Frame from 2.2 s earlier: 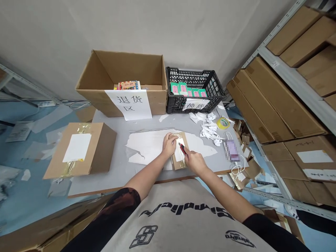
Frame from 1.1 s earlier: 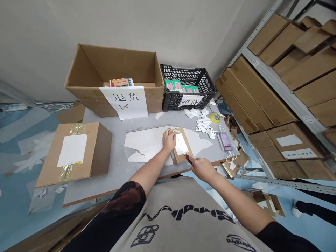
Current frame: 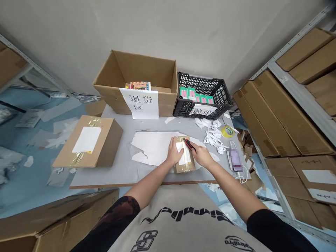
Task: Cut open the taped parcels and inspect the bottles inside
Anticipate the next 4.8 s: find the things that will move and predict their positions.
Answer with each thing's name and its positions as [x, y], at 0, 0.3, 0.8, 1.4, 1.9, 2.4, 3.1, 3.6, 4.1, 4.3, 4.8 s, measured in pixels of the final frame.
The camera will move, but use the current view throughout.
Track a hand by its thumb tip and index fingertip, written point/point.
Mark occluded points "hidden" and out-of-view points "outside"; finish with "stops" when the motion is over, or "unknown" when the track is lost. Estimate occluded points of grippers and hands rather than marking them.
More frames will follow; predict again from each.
small cardboard parcel: [184, 155] [184, 155] [184, 156] [185, 155] [184, 155] [180, 157] [180, 158] [185, 160] stops
red and black utility knife: [190, 146] [189, 144] [186, 147] [197, 149] [195, 141] [191, 141] [193, 146] [204, 139] [194, 140] stops
left hand: [182, 149]/[175, 137] [181, 149]/[175, 137] [181, 149]/[175, 137] [183, 149]/[177, 137] [185, 146]/[179, 136] [182, 144]/[177, 139] [182, 147]/[178, 136] [189, 150]/[185, 139] [189, 148]/[186, 139] [188, 147]/[186, 138] [185, 153]/[184, 142]
right hand: [193, 150]/[190, 142] [192, 148]/[190, 141] [188, 151]/[187, 143] [200, 152]/[197, 146] [188, 146]/[194, 144] [184, 145]/[188, 142] [195, 149]/[194, 143] [199, 144]/[200, 143] [192, 143]/[195, 145] stops

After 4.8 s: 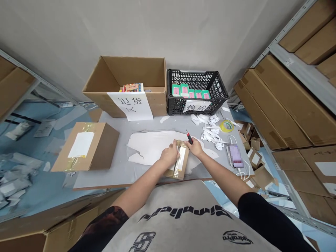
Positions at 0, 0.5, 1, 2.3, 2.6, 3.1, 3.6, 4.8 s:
small cardboard parcel: [177, 161] [175, 159] [170, 152] [168, 146] [167, 146] [167, 148] [163, 149] [158, 157]
red and black utility knife: [190, 139] [187, 137] [181, 159] [181, 176] [180, 175] [185, 178] [172, 147] [182, 167]
right hand: [185, 141]/[189, 143] [182, 138]/[185, 140] [175, 163]/[179, 160] [177, 170]/[175, 169] [175, 169]/[174, 169] [179, 171]/[180, 172] [171, 153]/[177, 147] [181, 171]/[183, 162]

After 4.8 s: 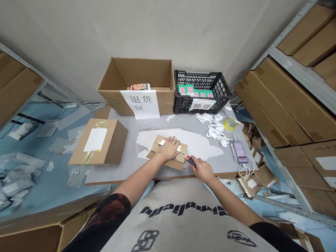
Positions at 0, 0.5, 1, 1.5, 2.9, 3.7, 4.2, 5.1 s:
small cardboard parcel: [168, 152] [170, 155] [170, 155] [172, 155] [172, 158] [172, 155] [172, 157] [171, 148]
red and black utility knife: [191, 162] [191, 158] [192, 157] [195, 153] [213, 137] [197, 155] [205, 142] [196, 159]
left hand: [177, 151]/[180, 143] [177, 150]/[180, 142] [177, 149]/[180, 141] [179, 149]/[181, 141] [181, 151]/[186, 148] [182, 150]/[184, 149] [182, 152]/[184, 152] [169, 145]/[168, 137]
right hand: [191, 165]/[191, 157] [192, 162]/[193, 154] [193, 160]/[194, 153] [195, 157]/[196, 150] [208, 142]/[211, 136] [198, 160]/[195, 152] [205, 148]/[207, 141] [191, 154]/[193, 156]

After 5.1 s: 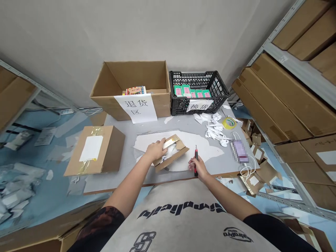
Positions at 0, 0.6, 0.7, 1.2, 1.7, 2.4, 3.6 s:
small cardboard parcel: [170, 152] [167, 144] [168, 144] [170, 144] [171, 143] [173, 142] [171, 144]
red and black utility knife: [196, 162] [185, 141] [191, 148] [188, 172] [187, 169] [190, 169] [201, 151]
left hand: [168, 149]/[166, 140] [167, 146]/[162, 136] [168, 146]/[166, 138] [175, 149]/[174, 151] [176, 149]/[175, 152] [177, 149]/[176, 152] [173, 153]/[166, 144]
right hand: [190, 156]/[192, 158] [182, 139]/[183, 141] [188, 146]/[189, 149] [183, 167]/[185, 168] [183, 162]/[183, 165] [183, 162]/[183, 164] [184, 144]/[183, 139]

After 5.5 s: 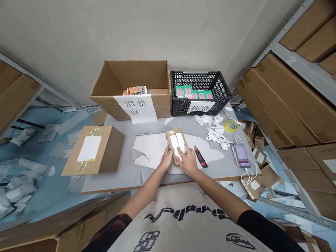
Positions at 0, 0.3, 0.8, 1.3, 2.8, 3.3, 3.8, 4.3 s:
left hand: [173, 150]/[170, 145] [177, 147]/[168, 136] [166, 147]/[164, 141] [172, 150]/[170, 141] [174, 165]/[175, 151] [169, 150]/[171, 139] [169, 147]/[174, 140] [169, 144]/[173, 138]
right hand: [177, 158]/[176, 148] [186, 151]/[185, 142] [183, 149]/[182, 146] [179, 153]/[183, 147] [176, 126]/[175, 126] [176, 158]/[172, 149] [175, 155]/[171, 147] [166, 153]/[174, 142]

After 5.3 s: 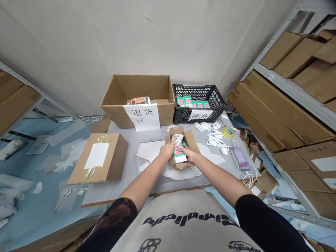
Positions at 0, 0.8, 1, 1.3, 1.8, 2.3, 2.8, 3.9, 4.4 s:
green and pink product box: [180, 152] [187, 154] [194, 157] [200, 156] [200, 143] [205, 139] [204, 142] [175, 134] [156, 152]
left hand: [174, 146]/[175, 136] [174, 145]/[174, 137] [174, 146]/[175, 139] [172, 146]/[176, 141] [185, 169]/[186, 156] [185, 161]/[187, 163] [192, 164]/[196, 158] [180, 147]/[166, 139] [163, 168]/[161, 157]
right hand: [176, 148]/[178, 146] [184, 154]/[186, 149] [194, 160]/[193, 153] [201, 164]/[200, 150] [199, 151]/[201, 140] [203, 146]/[203, 138] [203, 149]/[202, 140] [169, 149]/[178, 134] [161, 164]/[163, 150]

